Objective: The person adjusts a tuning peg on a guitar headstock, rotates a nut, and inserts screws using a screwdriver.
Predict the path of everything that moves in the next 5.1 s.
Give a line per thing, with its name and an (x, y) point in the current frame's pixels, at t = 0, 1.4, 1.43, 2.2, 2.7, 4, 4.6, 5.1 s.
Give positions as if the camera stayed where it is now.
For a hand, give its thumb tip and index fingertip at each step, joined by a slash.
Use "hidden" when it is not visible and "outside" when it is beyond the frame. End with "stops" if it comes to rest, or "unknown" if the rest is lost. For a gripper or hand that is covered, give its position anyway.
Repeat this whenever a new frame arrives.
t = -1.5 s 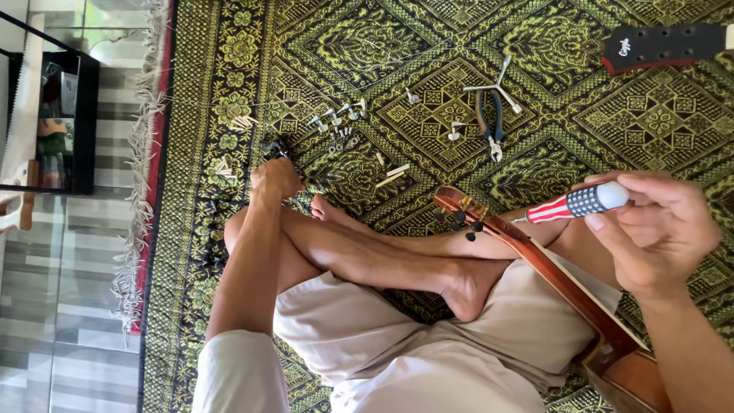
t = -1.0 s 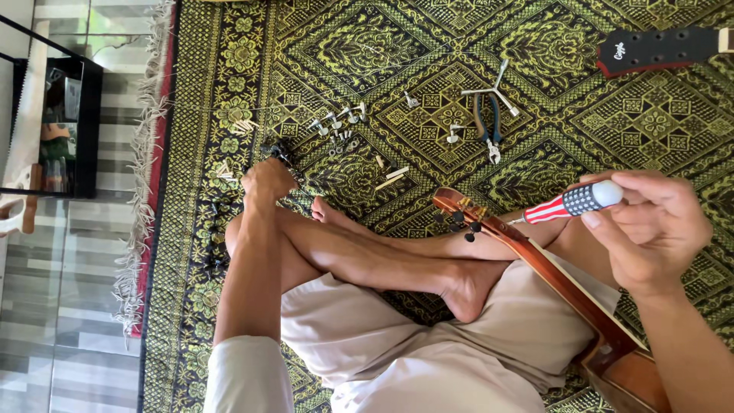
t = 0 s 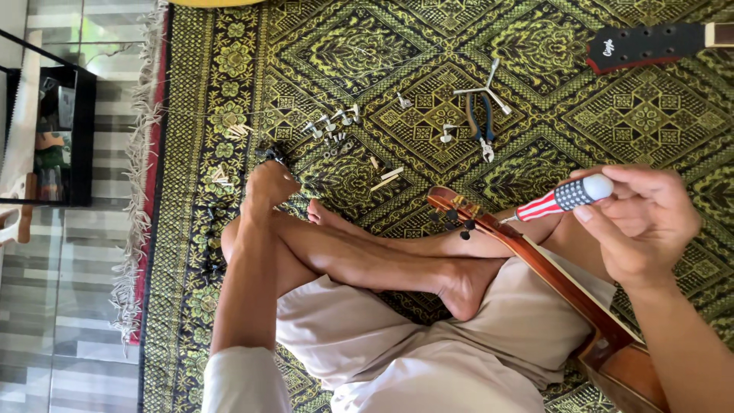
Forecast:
American flag screwdriver: (557, 200) (575, 224) (575, 224) (575, 227) (565, 224) (516, 213) (509, 213) (507, 212)
tiny metal screw: hidden (483, 235) (483, 235) (485, 236) (487, 228) (468, 212) stops
left hand: (294, 187)/(295, 181) (472, 241)/(476, 231) (472, 241)/(476, 230) (475, 242)/(479, 231) (479, 229)/(490, 217) (442, 194)/(454, 181) (442, 196)/(455, 186) (442, 195)/(456, 190)
right hand: (580, 209)/(611, 175) (614, 240)/(662, 204) (614, 240)/(662, 204) (616, 246)/(663, 210) (587, 245)/(640, 212) (533, 228)/(550, 203) (519, 224)/(539, 206) (536, 226)/(540, 211)

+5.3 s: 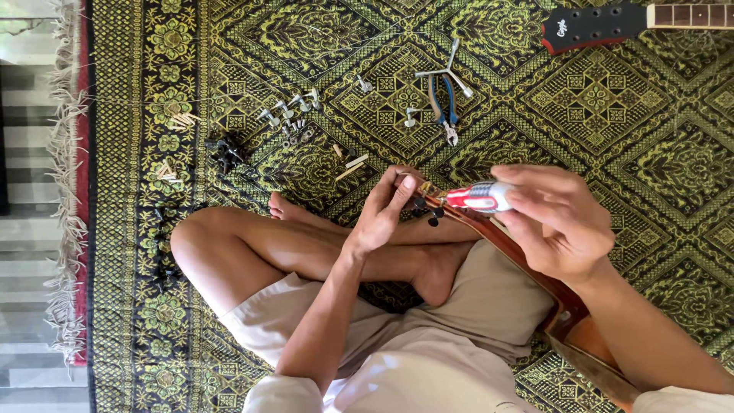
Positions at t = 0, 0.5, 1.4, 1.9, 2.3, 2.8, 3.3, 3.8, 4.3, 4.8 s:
American flag screwdriver: (477, 197) (472, 199) (469, 200) (470, 199) (470, 203) (468, 204) (469, 203) (470, 205) (486, 181) (500, 169)
left hand: (411, 180)/(421, 183) (411, 189)/(419, 188) (408, 192)/(417, 190) (409, 192)/(417, 189) (409, 192)/(417, 190) (409, 193)/(417, 190) (408, 192)/(418, 190) (407, 193)/(416, 192) (416, 191)/(423, 189) (419, 193)/(422, 189)
right hand: (504, 210)/(508, 198) (488, 209)/(503, 190) (515, 208)/(507, 186) (511, 213)/(507, 187) (514, 214)/(509, 192) (508, 209)/(501, 193) (504, 208)/(506, 190) (492, 212)/(505, 195) (524, 189)/(527, 154) (544, 169)/(543, 131)

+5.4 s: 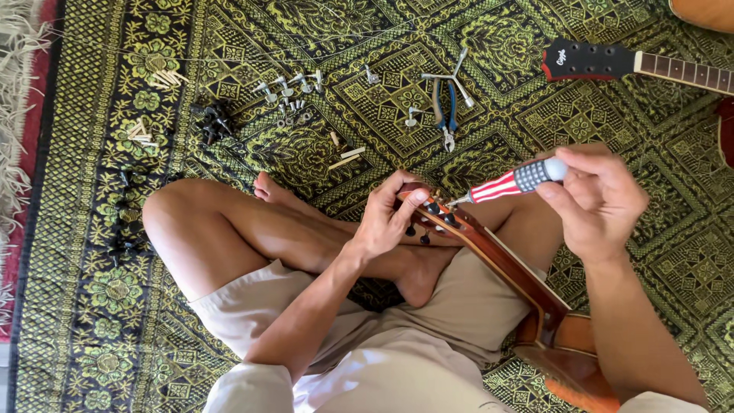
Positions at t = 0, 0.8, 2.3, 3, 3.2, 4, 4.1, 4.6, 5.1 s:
right hand: (545, 187)/(563, 159) (550, 187)/(573, 159) (535, 201)/(561, 167) (518, 199)/(554, 160) (527, 196)/(555, 158) (534, 194)/(553, 169) (552, 197)/(553, 160) (543, 194)/(554, 158) (537, 194)/(555, 162)

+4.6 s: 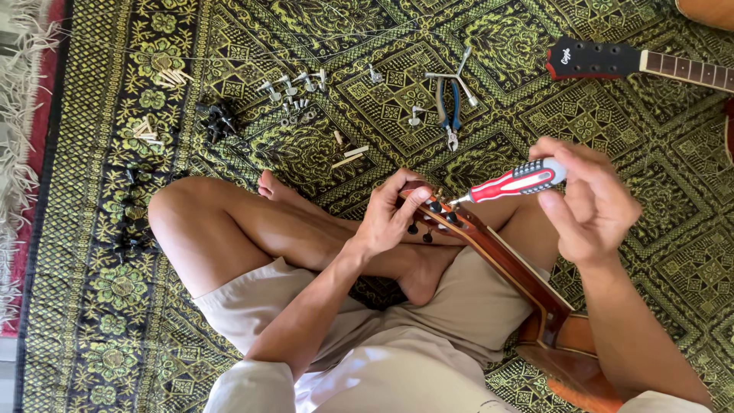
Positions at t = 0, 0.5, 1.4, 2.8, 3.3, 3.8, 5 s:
right hand: (546, 191)/(557, 156) (540, 192)/(558, 160) (538, 192)/(557, 155) (536, 192)/(558, 159) (531, 191)/(560, 162) (528, 193)/(554, 163) (540, 192)/(557, 165)

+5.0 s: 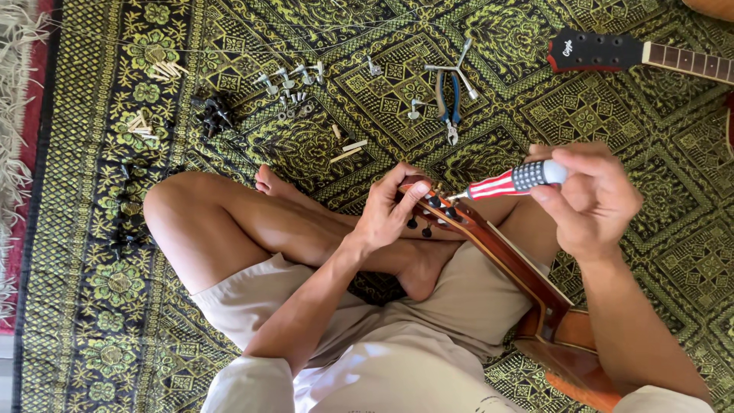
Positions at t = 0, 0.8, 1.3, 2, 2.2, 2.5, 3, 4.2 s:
right hand: (541, 186)/(558, 159) (539, 188)/(557, 157) (536, 188)/(555, 156) (536, 188)/(557, 149) (525, 190)/(557, 158) (532, 186)/(553, 157) (527, 191)/(558, 164) (523, 189)/(558, 167)

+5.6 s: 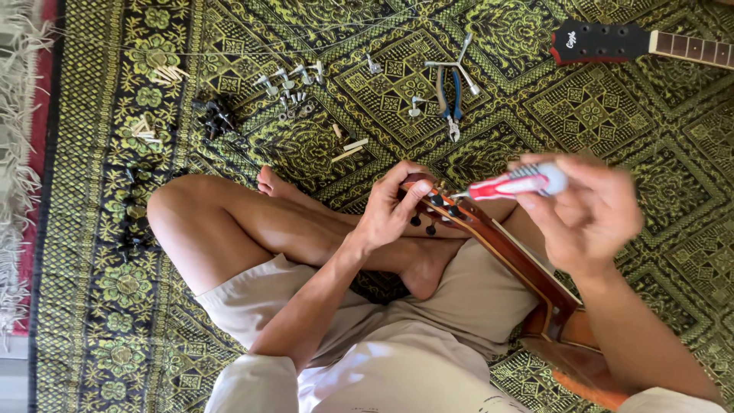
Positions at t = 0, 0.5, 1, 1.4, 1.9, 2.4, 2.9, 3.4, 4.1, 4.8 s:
American flag screwdriver: (513, 185) (542, 238) (501, 237) (507, 232) (519, 224) (543, 218) (535, 253) (531, 240) (512, 224) (536, 213)
small brown wooden guitar: (550, 291) (533, 293) (522, 275) (525, 280) (545, 291) (575, 300) (575, 300) (575, 300) (566, 298) (564, 297)
gold tuning peg with black knob: (339, 133) (339, 133) (339, 133) (339, 133) (382, 173) (426, 215) (472, 258) (477, 234) (462, 219) (452, 215)
left hand: (428, 184)/(430, 180) (417, 177)/(430, 173) (408, 171)/(413, 156) (255, 133)/(263, 128) (340, 146)/(343, 135) (364, 154)/(366, 167) (480, 256)/(475, 225) (477, 263)/(471, 245) (463, 238)/(458, 228) (447, 229)/(445, 224)
right hand: (525, 195)/(562, 165) (543, 222)/(534, 188) (484, 249)/(485, 213) (488, 243)/(488, 212) (492, 234)/(499, 207) (506, 225)/(513, 186) (493, 254)/(487, 228) (495, 237)/(490, 225) (480, 219)/(477, 211) (501, 210)/(499, 194)

